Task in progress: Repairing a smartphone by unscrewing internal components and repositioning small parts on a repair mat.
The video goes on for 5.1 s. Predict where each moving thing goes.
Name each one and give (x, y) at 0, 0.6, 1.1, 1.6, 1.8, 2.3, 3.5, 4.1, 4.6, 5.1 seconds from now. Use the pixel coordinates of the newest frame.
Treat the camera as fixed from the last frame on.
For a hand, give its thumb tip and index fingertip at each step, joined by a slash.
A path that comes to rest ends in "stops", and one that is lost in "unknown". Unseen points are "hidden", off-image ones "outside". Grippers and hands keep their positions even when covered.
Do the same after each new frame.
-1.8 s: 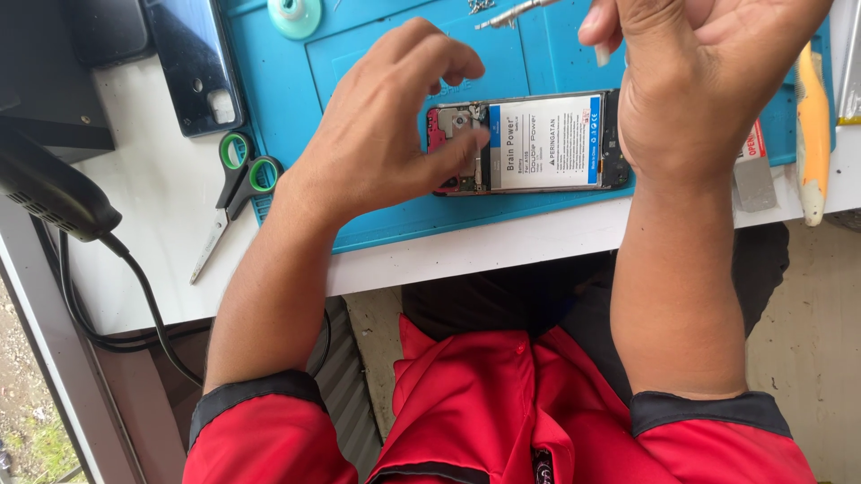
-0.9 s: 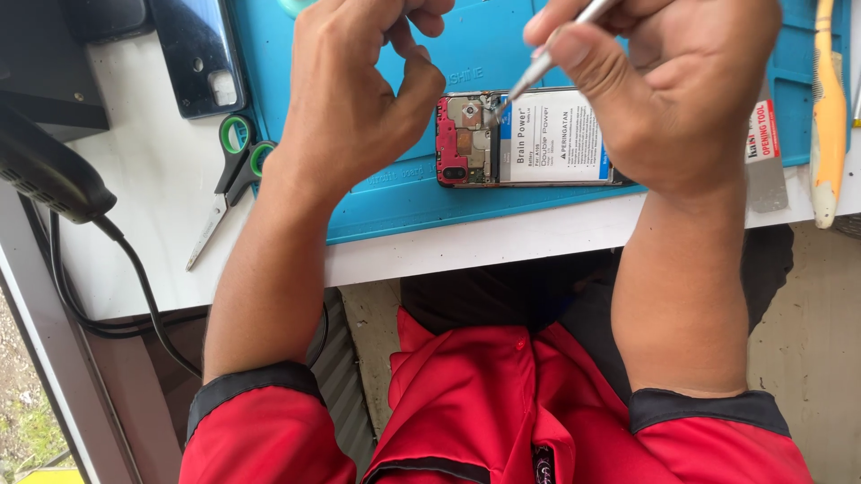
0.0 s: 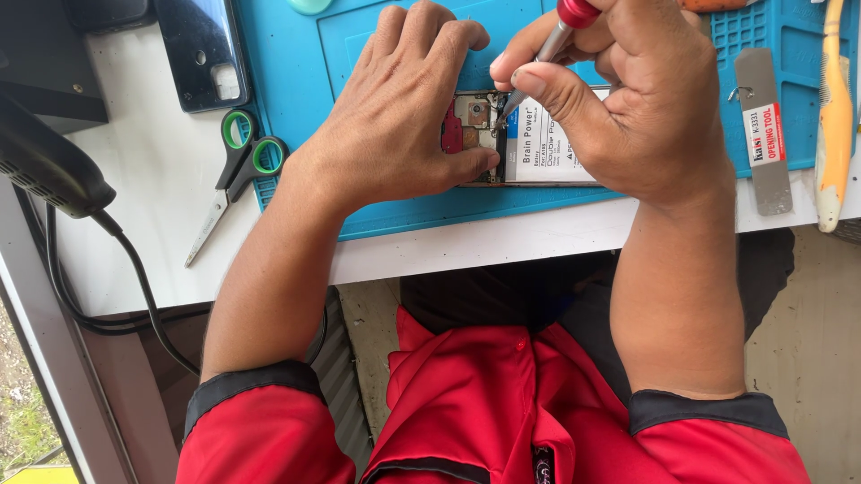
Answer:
silver precision screwdriver with red cap: (548, 52) (546, 55) (518, 66) (542, 58) (523, 62) (531, 57) (576, 20) (581, 12) outside outside
left hand: (488, 165)/(477, 50) (489, 165)/(478, 52) (492, 166)/(474, 60) (489, 169)/(478, 54) (491, 168)/(476, 57) (488, 167)/(486, 41) (486, 124)/(500, 102) (474, 83)/(477, 80) (483, 62)/(486, 67) (482, 60)/(490, 68)
right hand: (510, 66)/(556, 34) (487, 111)/(529, 6) (510, 90)/outside (477, 110)/(526, 17) (494, 75)/outside (487, 88)/outside (540, 54)/outside outside outside outside

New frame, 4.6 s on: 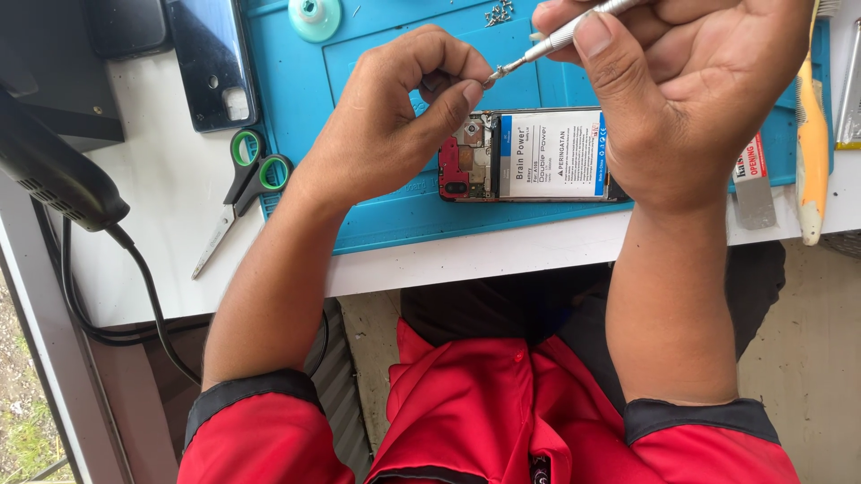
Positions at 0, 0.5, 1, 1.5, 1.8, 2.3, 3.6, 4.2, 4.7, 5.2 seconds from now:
silver precision screwdriver with red cap: (579, 27) (580, 27) (587, 24) (568, 41) (561, 47) (514, 117) (508, 123) (510, 122) (503, 134) (517, 162)
left hand: (475, 87)/(478, 91) (475, 85)/(483, 92) (481, 83)/(493, 89) (483, 88)/(496, 91) (475, 92)/(499, 93) (439, 73)/(469, 63) (434, 71)/(467, 54) (435, 69)/(466, 54) (433, 74)/(464, 64) (410, 32)/(410, 64)
right hand: (581, 6)/outside (577, 12)/outside (578, 16)/outside (587, 11)/outside (581, 12)/(609, 11) (503, 151)/(488, 54) (496, 153)/(480, 57) (498, 154)/(482, 59) (490, 156)/(471, 81) (481, 186)/(503, 125)

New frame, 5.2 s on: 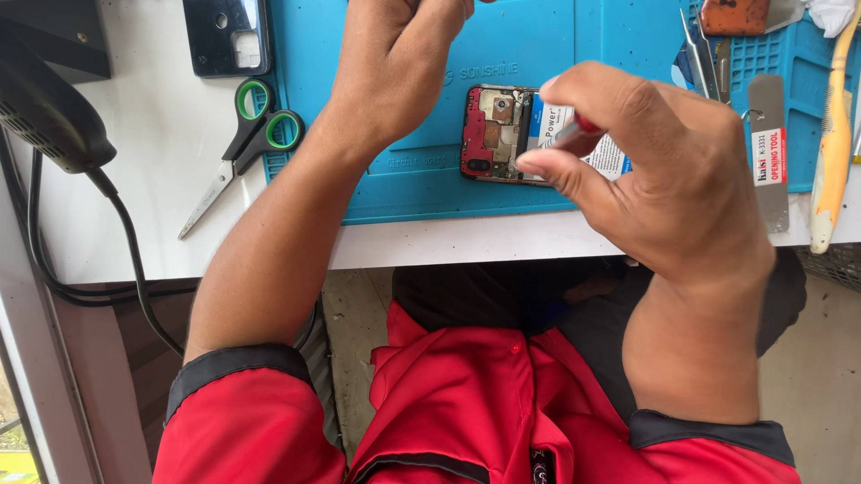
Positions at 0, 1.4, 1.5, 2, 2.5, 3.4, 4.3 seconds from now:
left hand: outside/(456, 19) (409, 297)/(447, 242) unknown
right hand: (521, 159)/(557, 93) (543, 136)/(580, 48) (544, 141)/(579, 47) (542, 149)/(564, 54) (558, 159)/(560, 63) (525, 157)/(592, 74) (539, 147)/(596, 68)

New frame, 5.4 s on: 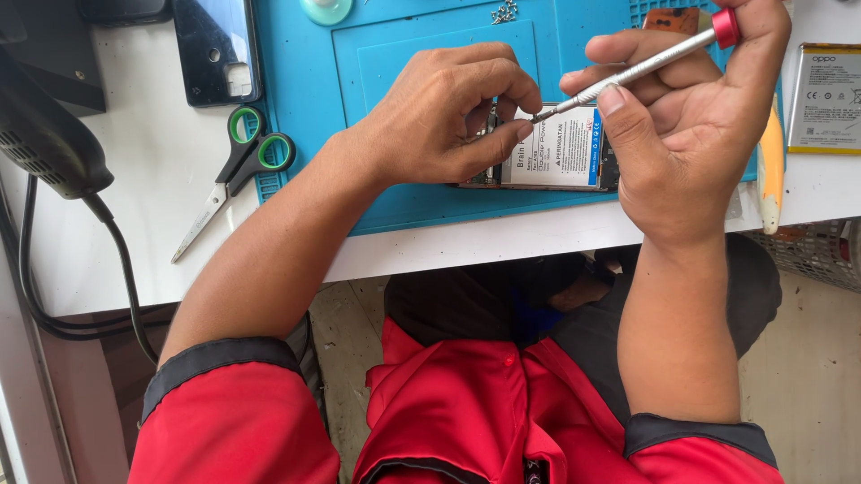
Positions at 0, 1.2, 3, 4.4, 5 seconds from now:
silver precision screwdriver with red cap: (639, 70) (665, 60) (498, 138) (506, 125) (547, 93)
left hand: (522, 126)/(532, 113) (524, 95)/(532, 106) unknown
right hand: (606, 81)/outside (637, 61)/outside (491, 151)/(519, 75) (468, 149)/(509, 70) (517, 103)/(574, 23)

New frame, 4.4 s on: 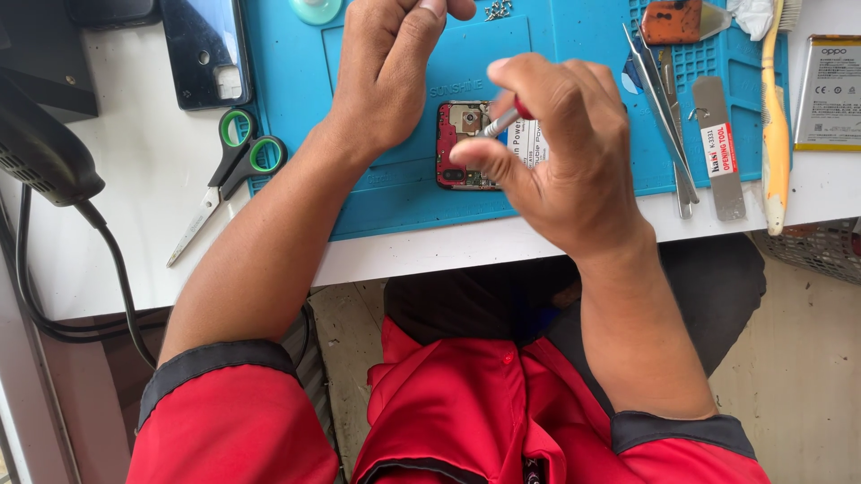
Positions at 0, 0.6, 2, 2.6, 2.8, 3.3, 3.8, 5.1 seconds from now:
silver precision screwdriver with red cap: (498, 125) (540, 91) (650, 49) (660, 44) (660, 45) (665, 49) (745, 47) (750, 63)
left hand: outside/(467, 5) (452, 17)/(478, 16) (501, 88)/(503, 101) (500, 78)/(498, 103) (501, 78)/(499, 103) (504, 83)/(504, 101) (493, 68)/(517, 74) (476, 69)/(498, 65)
right hand: (459, 150)/(500, 67) (510, 101)/(566, 17) (621, 49)/outside (639, 44)/outside (637, 42)/outside (634, 47)/outside (705, 46)/outside (716, 59)/outside

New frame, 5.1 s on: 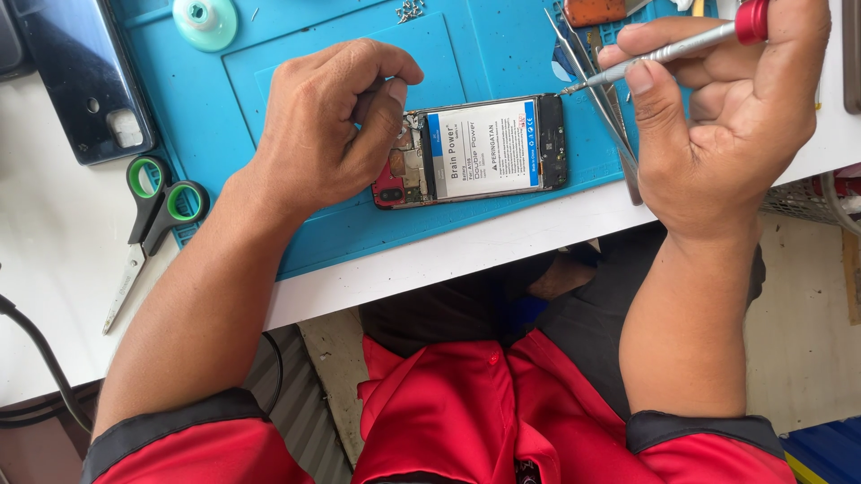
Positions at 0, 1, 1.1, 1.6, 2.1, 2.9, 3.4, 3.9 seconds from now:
silver precision screwdriver with red cap: (669, 52) (661, 56) (660, 55) (658, 57) (648, 56) (620, 37) (638, 32) (639, 33)
left hand: (389, 90)/(413, 81) (391, 91)/(414, 83) (392, 92)/(414, 84) (392, 93)/(413, 84) (393, 92)/(414, 83) (509, 209)/(545, 135) (514, 211)/(541, 144) (510, 208)/(542, 148)
right hand: (636, 50)/outside (634, 52)/outside (634, 51)/outside (633, 54)/outside (620, 58)/outside (584, 32)/outside (601, 33)/(641, 16) (604, 35)/(641, 21)

